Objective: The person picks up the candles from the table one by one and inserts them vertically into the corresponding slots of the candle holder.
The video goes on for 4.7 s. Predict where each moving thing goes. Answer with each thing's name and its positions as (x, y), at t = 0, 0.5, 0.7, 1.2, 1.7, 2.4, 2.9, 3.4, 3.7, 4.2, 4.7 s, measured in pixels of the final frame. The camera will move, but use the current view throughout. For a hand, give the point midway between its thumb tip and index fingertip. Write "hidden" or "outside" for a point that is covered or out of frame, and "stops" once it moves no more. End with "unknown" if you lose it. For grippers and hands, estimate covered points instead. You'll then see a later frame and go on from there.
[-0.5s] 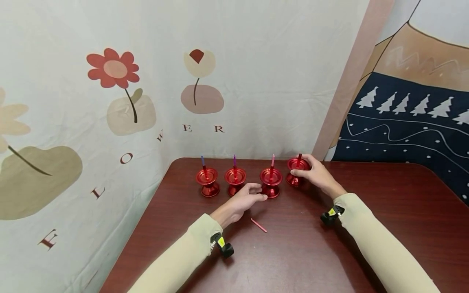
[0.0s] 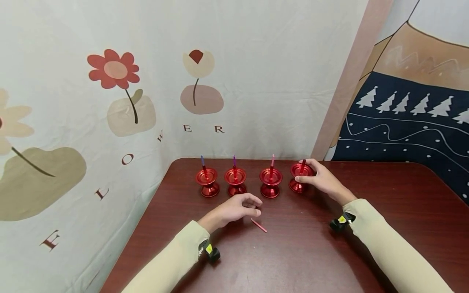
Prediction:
red metal candle holder: (301, 177) (304, 181) (303, 181) (303, 182) (304, 183) stops
thin pink candle: (259, 225) (259, 225) (260, 225) (262, 225) (261, 215) (270, 211) (285, 191) (298, 176) (304, 166) (308, 163) (309, 164)
left hand: (255, 210) (252, 222) (251, 223) (251, 224) (253, 213) (267, 212) (282, 188) (294, 169) (299, 162) (303, 161) (305, 165)
right hand: (293, 171) (294, 175) (295, 176) (295, 176) (295, 177) stops

